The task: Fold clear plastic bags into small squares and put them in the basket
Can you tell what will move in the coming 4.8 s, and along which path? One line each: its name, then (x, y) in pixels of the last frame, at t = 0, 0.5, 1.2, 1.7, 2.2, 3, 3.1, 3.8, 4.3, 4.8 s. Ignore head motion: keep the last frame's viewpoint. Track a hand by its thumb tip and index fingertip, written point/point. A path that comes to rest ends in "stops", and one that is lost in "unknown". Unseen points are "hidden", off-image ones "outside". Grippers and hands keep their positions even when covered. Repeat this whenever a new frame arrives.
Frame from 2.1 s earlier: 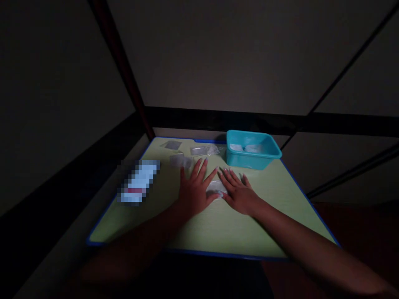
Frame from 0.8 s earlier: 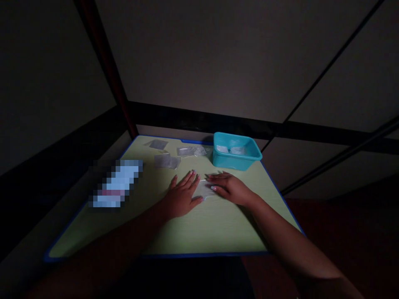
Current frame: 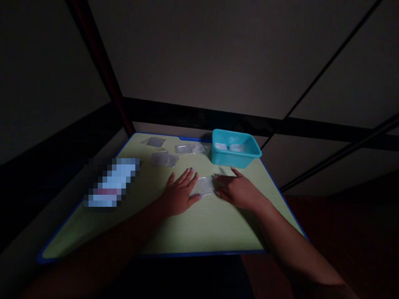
right hand: (218, 194)/(215, 189) (215, 201)/(210, 197) (212, 204)/(204, 197) (213, 198)/(205, 192) (215, 185)/(211, 169) (216, 174)/(218, 178) (217, 173)/(218, 177) (219, 176)/(218, 168) stops

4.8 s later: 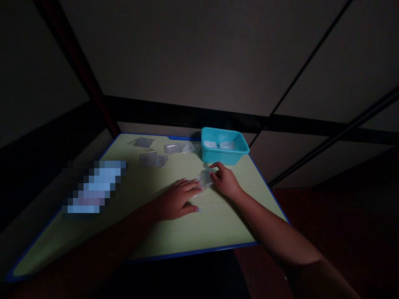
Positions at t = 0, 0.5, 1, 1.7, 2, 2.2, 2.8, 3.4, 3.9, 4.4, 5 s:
clear plastic bag: (201, 182) (200, 185) (195, 186) (199, 190) (192, 190) (193, 190) (193, 189) (196, 190) stops
left hand: (199, 211)/(205, 192) (198, 209)/(205, 191) (194, 195)/(194, 189) (193, 195)/(196, 187) (188, 186)/(191, 163) (186, 184)/(185, 160) (190, 189)/(192, 169) (195, 190)/(198, 180) (192, 185)/(195, 187) (194, 187)/(194, 190) (192, 187)/(192, 190)
right hand: (211, 173)/(209, 169) (204, 180)/(201, 168) (199, 194)/(194, 174) (208, 197)/(200, 184) (202, 197)/(203, 192) (202, 195)/(204, 194) (201, 190)/(203, 190) (199, 186)/(202, 186) (201, 183)/(198, 172) (196, 197)/(194, 169) (208, 193)/(196, 175)

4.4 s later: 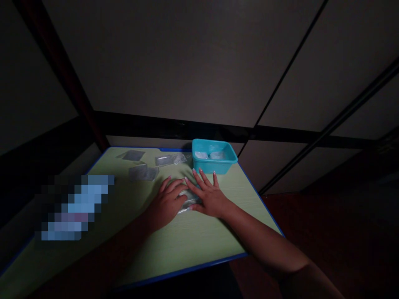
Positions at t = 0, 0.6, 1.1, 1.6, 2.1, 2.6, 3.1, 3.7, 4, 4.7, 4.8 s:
left hand: (185, 199)/(185, 203) (184, 199)/(184, 203) (183, 199)/(183, 202) (183, 201)/(184, 202) (182, 204)/(184, 206) (183, 208)/(183, 206) (195, 233)/(199, 199) (192, 227)/(193, 199) (192, 226)/(193, 198) (193, 226)/(194, 198) (193, 228)/(196, 200)
right hand: (188, 210)/(185, 181) (200, 205)/(188, 187) (196, 202)/(184, 187) (195, 202)/(182, 187) (192, 206)/(184, 187) (193, 204)/(186, 185) (189, 212)/(184, 190) (198, 192)/(197, 177) (204, 187)/(207, 190) (202, 190)/(200, 183) (202, 190)/(199, 184)

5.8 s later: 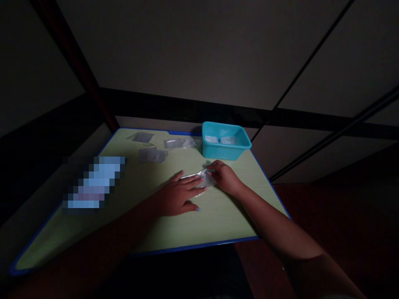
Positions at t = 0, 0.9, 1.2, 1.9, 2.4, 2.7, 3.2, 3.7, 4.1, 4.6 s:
left hand: (198, 209)/(207, 189) (197, 197)/(204, 185) (196, 189)/(202, 182) (195, 184)/(201, 179) (193, 182)/(194, 185) (192, 181)/(194, 184) (192, 181)/(193, 182) (194, 179)/(195, 177) (193, 182)/(194, 183) (191, 179)/(193, 181)
right hand: (211, 173)/(204, 170) (204, 188)/(203, 180) (202, 193)/(202, 185) (202, 187)/(203, 185) (203, 185)/(204, 182) (207, 188)/(206, 181) (207, 184)/(207, 182) (207, 185)/(208, 183) (207, 186)/(208, 183) (207, 186)/(205, 182)

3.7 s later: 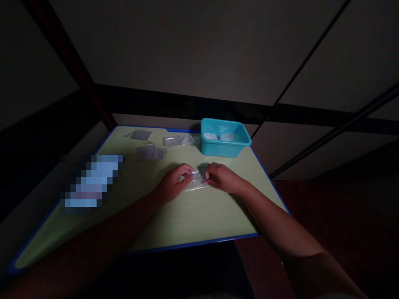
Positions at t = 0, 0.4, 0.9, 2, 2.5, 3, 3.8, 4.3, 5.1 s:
clear plastic bag: (196, 180) (197, 180) (196, 180) (200, 179) (204, 178) (202, 175) (206, 173) (202, 171) (201, 173)
left hand: (193, 177)/(194, 174) (192, 180)/(193, 181) (190, 177)/(192, 179) (191, 181)/(193, 185) (202, 195)/(206, 180) (202, 206)/(204, 180) (201, 200)/(203, 182) (201, 198)/(204, 181) (200, 198)/(201, 185)
right hand: (206, 183)/(207, 181) (206, 183)/(207, 180) (206, 183)/(204, 179) (212, 171)/(214, 171) (209, 177)/(215, 176) (209, 175)/(213, 172) (212, 171)/(214, 170) (203, 171)/(202, 165) (197, 178)/(200, 157)

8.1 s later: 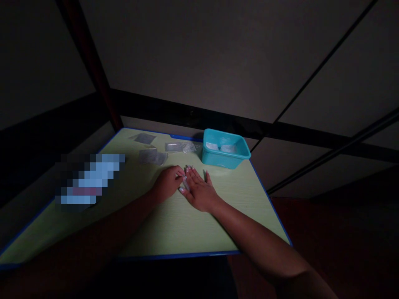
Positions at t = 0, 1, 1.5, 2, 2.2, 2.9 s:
left hand: (183, 176)/(184, 177) (254, 269)/(259, 225) outside/(300, 294) (201, 187)/(205, 175) (190, 178)/(192, 166) (191, 183)/(197, 165)
right hand: (181, 189)/(185, 171) (177, 197)/(178, 174) (179, 196)/(179, 176) (185, 192)/(183, 176) (186, 188)/(184, 174) (190, 186)/(189, 174)

